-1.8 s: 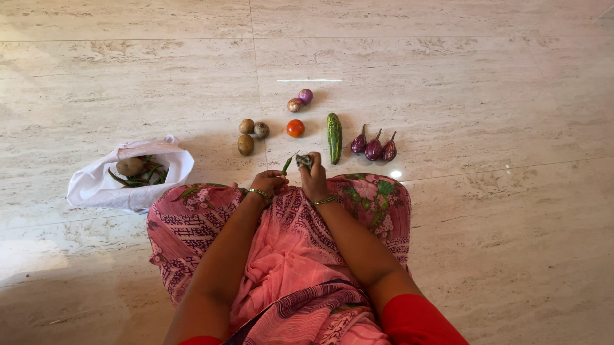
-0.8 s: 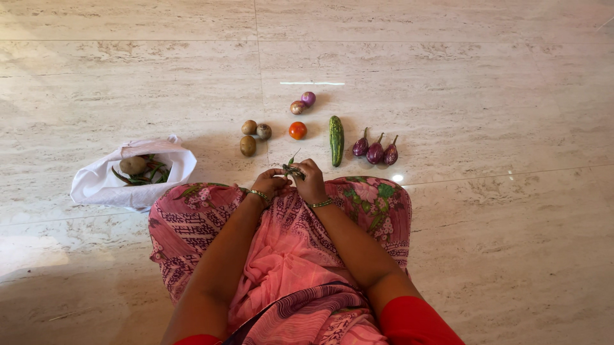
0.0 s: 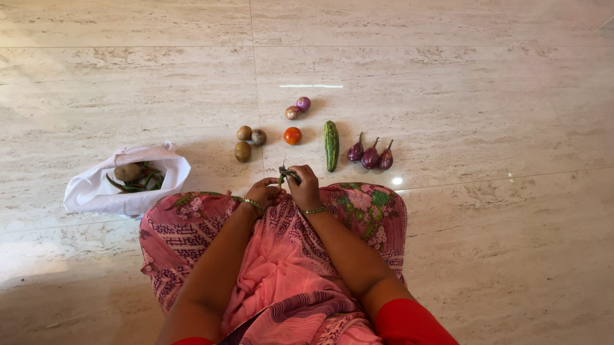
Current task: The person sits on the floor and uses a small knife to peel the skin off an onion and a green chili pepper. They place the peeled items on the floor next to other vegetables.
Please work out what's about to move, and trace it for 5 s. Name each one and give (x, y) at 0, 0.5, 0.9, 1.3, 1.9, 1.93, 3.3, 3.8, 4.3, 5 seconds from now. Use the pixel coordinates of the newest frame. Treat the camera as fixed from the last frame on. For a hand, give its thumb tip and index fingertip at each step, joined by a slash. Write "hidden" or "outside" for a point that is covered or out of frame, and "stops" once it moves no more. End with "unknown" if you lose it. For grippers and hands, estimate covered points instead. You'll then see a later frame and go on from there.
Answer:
left hand: (277, 187)/(279, 182) (273, 181)/(275, 175) (281, 184)/(284, 178) (281, 183)/(285, 178) (281, 184)/(285, 180) (282, 185)/(286, 181) (279, 183)/(284, 182) (284, 189)/(288, 185) (279, 186)/(285, 184) (285, 191)/(290, 188)

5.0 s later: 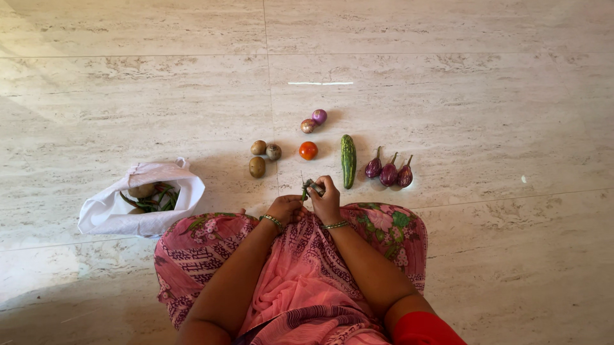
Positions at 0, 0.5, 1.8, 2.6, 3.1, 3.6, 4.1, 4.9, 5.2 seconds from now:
right hand: (309, 188)/(317, 185) (309, 192)/(311, 183) (311, 187)/(316, 180) (309, 190)/(312, 185) (311, 187)/(314, 181) (309, 187)/(312, 183) (302, 190)/(304, 184) (305, 188)/(308, 182) (308, 185)/(312, 179)

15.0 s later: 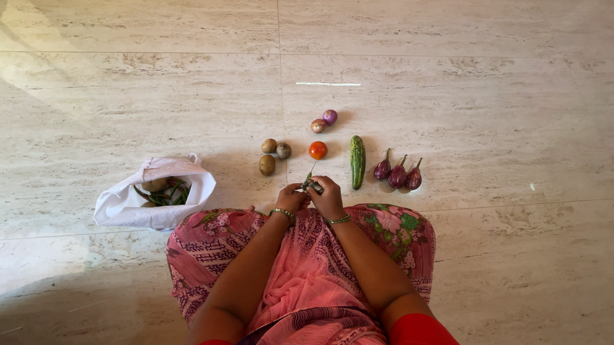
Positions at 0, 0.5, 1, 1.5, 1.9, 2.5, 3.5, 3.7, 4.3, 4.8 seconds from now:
small dark peeling knife: (314, 185) (324, 175) (313, 183) (325, 175) (313, 184) (319, 176) (313, 181) (310, 185) (309, 185) (320, 175)
right hand: (309, 188)/(311, 178) (319, 177)/(322, 170) (308, 186)/(310, 177) (320, 176)/(324, 168) (308, 186)/(310, 176) (314, 179)/(317, 171) (308, 184)/(310, 175) (305, 186)/(306, 177) (306, 186)/(307, 177) (316, 178)/(319, 169)

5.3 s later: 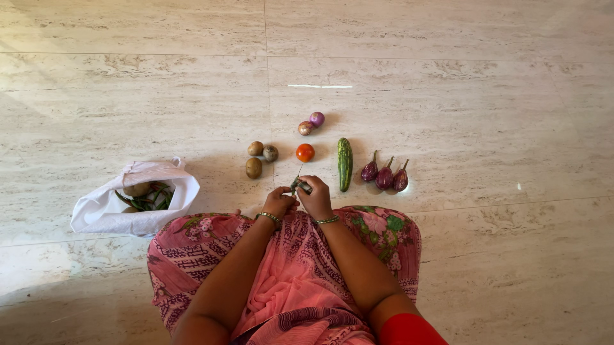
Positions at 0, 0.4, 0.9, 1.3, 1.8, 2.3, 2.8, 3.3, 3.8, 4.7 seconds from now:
small dark peeling knife: (302, 185) (306, 180) (301, 185) (306, 178) (297, 188) (312, 176) (299, 185) (298, 186) (302, 184) (307, 178)
right hand: (298, 188)/(300, 179) (302, 184)/(304, 175) (298, 188)/(298, 179) (302, 181)/(304, 173) (293, 190)/(292, 181) (308, 178)/(311, 170) (295, 187)/(296, 178) (295, 188)/(294, 178) (297, 188)/(298, 178) (302, 181)/(304, 173)

